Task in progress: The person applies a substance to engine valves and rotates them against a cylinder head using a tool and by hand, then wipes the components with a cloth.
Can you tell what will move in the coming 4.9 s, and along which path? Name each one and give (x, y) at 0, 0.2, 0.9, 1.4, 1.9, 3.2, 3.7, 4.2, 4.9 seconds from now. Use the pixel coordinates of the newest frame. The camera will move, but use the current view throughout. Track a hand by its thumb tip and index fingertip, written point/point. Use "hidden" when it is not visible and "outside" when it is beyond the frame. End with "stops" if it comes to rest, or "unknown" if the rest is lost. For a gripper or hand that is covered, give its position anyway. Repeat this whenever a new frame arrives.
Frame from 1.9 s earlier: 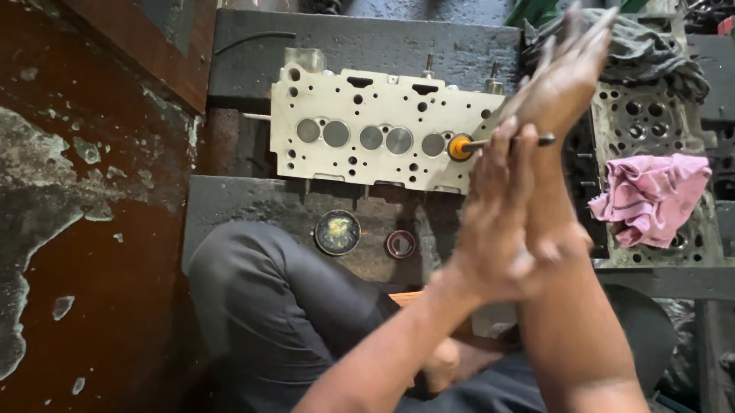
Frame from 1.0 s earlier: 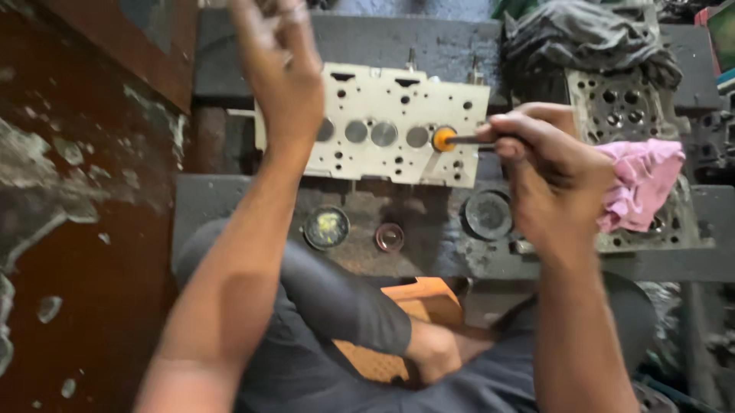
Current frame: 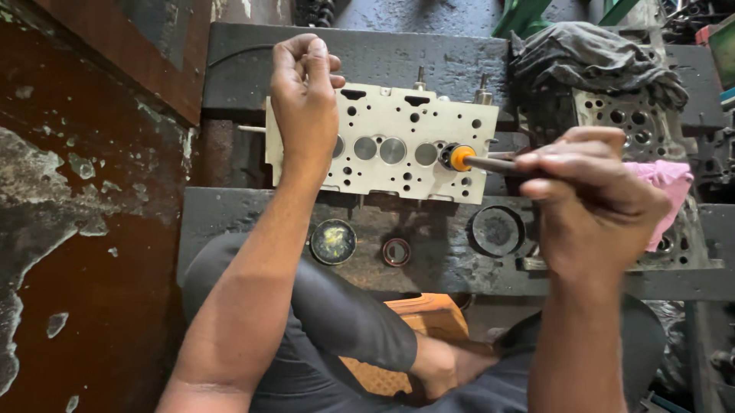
valve lapping stick with orange suction cup: (501, 166) (499, 164) (478, 154) (490, 162) (365, 280) (491, 314) (474, 261) (462, 221) (482, 232)
pink cloth: (666, 195) (666, 195) (666, 195) (666, 195) (666, 195) (472, 206) (488, 236) (432, 166) (447, 174)
left hand: (315, 45)/(322, 46) (320, 45)/(326, 47) (336, 45)/(340, 45) (339, 43)/(343, 46) (339, 44)/(344, 46) (467, 171)/(484, 159) (464, 261)/(466, 249) (425, 291)/(414, 286) (411, 258)/(389, 257)
right hand: (512, 166)/(517, 155) (528, 172)/(518, 166) (513, 166)/(506, 154) (499, 167)/(494, 149) (355, 305)/(317, 285) (460, 278)/(465, 237) (479, 228)/(472, 217) (423, 207)/(435, 181) (429, 206)/(440, 185)

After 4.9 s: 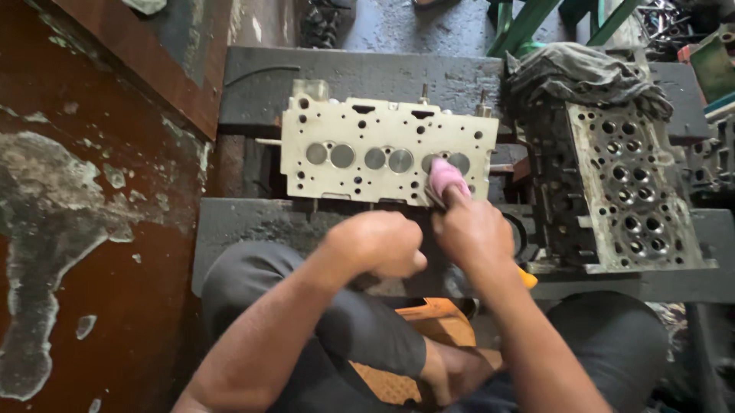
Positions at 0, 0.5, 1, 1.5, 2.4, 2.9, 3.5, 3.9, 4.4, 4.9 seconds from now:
valve lapping stick with orange suction cup: (482, 237) (648, 205) (729, 206) (707, 207) (465, 167) (431, 160) (437, 157) (442, 159) (461, 164) (447, 158)
pink cloth: (448, 181) (647, 199) (673, 202) (644, 202) (618, 200) stops
left hand: (416, 263)/(393, 263) (427, 159)/(403, 108) (426, 174)/(417, 109) (443, 161)/(412, 96) (363, 107)/(347, 67) (363, 91)/(338, 59) (369, 95)/(348, 66) (376, 86)/(362, 62) (369, 88)/(356, 69) (377, 88)/(363, 70)
right hand: (431, 213)/(441, 193) (615, 191)/(633, 209) (688, 189)/(715, 192) (679, 176)/(691, 162) (522, 153)/(506, 184) (468, 136)/(483, 168) (486, 105)/(486, 144) (467, 155)/(460, 141) (476, 166)/(473, 160) (460, 162)/(458, 152)

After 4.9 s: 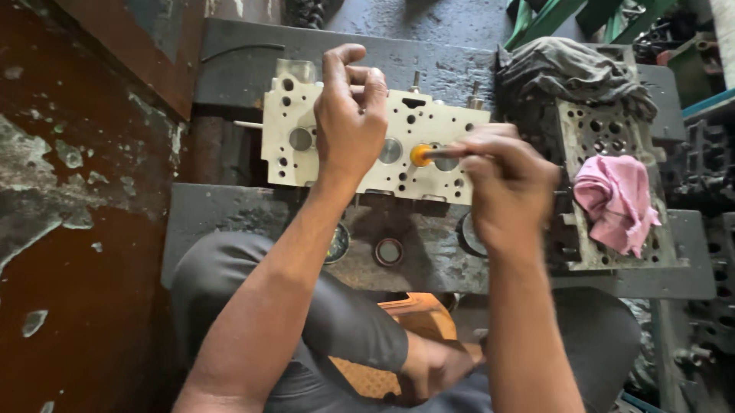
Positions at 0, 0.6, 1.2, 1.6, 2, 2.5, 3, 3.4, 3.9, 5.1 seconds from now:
valve lapping stick with orange suction cup: (450, 153) (631, 146) (710, 232) outside outside (675, 215) (462, 248) (443, 245) stops
pink cloth: (616, 202) (616, 202) (616, 202) (635, 231) (662, 234) (639, 228) stops
smaller metal engine valve: (418, 155) (483, 132) (617, 219) (598, 213) (706, 209) (502, 174) (444, 173) (401, 118) (398, 120) (463, 199)
left hand: (376, 73)/(362, 53) (395, 79)/(386, 63) (564, 190)/(551, 178) (612, 224)/(601, 217) (628, 233)/(635, 203) (539, 172)/(541, 168) (468, 145)/(471, 147) (392, 95)/(403, 89) (389, 104)/(395, 95) (478, 194)/(482, 176)
right hand: (464, 157)/(461, 146) (589, 157)/(592, 150) (733, 227)/(690, 232) (734, 209)/(711, 214) outside (585, 205)/(564, 214) (463, 265)/(484, 263) (364, 275)/(360, 235) (354, 278)/(347, 240) (455, 269)/(518, 210)

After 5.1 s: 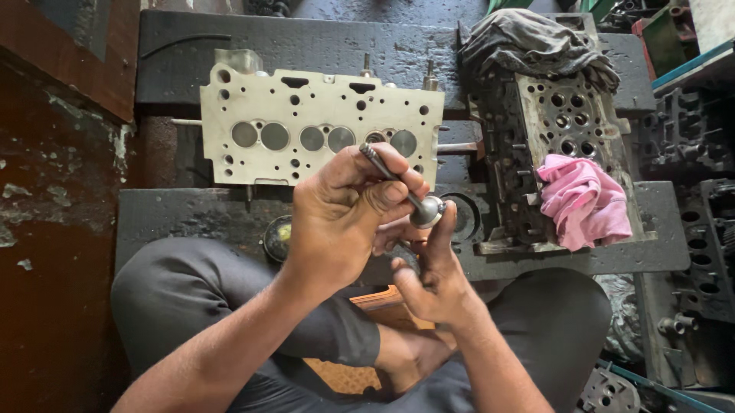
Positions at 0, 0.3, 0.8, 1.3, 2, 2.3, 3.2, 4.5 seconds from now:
smaller metal engine valve: (404, 189) (407, 189) (403, 186) (410, 189) (402, 179) (400, 179) (397, 185) (388, 184)
left hand: (397, 185)/(401, 165) (400, 182)/(405, 163) (400, 184)/(401, 162) (402, 188)/(404, 163) (402, 178)/(397, 155) (405, 179)/(396, 157) (406, 174)/(390, 167) (403, 169)/(379, 182)
right hand: (404, 263)/(454, 198) (417, 257)/(449, 185) (401, 259)/(440, 180) (403, 252)/(458, 191) (403, 242)/(434, 183) (419, 238)/(445, 184) (405, 238)/(432, 186) (407, 238)/(430, 195)

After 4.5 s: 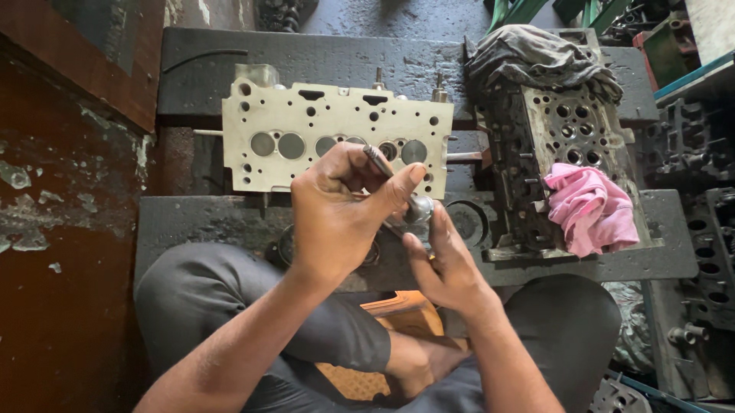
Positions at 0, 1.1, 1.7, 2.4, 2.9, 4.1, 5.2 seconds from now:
smaller metal engine valve: (401, 186) (364, 152) (357, 143) (356, 143) (357, 142) (420, 192) (412, 190)
left hand: (415, 172)/(392, 184) (376, 133)/(354, 151) (368, 126)/(347, 142) (368, 127)/(349, 139) (369, 130)/(349, 140) (419, 187)/(425, 172) (406, 184)/(416, 169)
right hand: (415, 241)/(438, 198) (435, 229)/(451, 179) (448, 223)/(457, 181) (393, 299)/(368, 250) (397, 297)/(370, 249) (442, 283)/(455, 205) (438, 276)/(445, 212)

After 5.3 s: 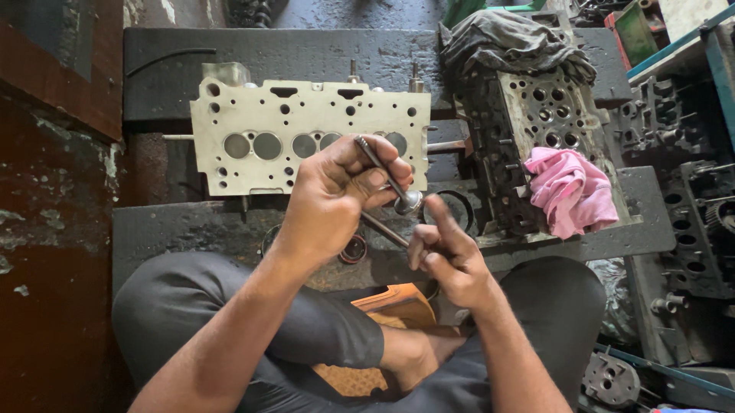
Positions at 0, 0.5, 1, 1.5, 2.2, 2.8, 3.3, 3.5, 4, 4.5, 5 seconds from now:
smaller metal engine valve: (389, 178) (392, 178) (390, 176) (400, 180) (392, 178) (390, 176) (421, 188) (419, 177) (464, 137) (373, 144) (365, 143)
left hand: (383, 173)/(393, 158) (386, 173)/(393, 158) (388, 170)/(390, 158) (401, 171)/(400, 158) (399, 166)/(392, 160) (397, 163)/(385, 163) (412, 201)/(414, 188) (406, 198)/(421, 181) (252, 71)/(260, 73) (192, 67)/(199, 69) (196, 68)/(203, 69)
right hand: (425, 261)/(434, 194) (412, 262)/(427, 188) (409, 259)/(429, 193) (410, 256)/(434, 197) (413, 247)/(429, 192) (414, 245)/(415, 196) (445, 207)/(465, 143) (436, 178)/(473, 124) (460, 142)/(557, 136) (370, 153)/(390, 126) (367, 151)/(375, 128)

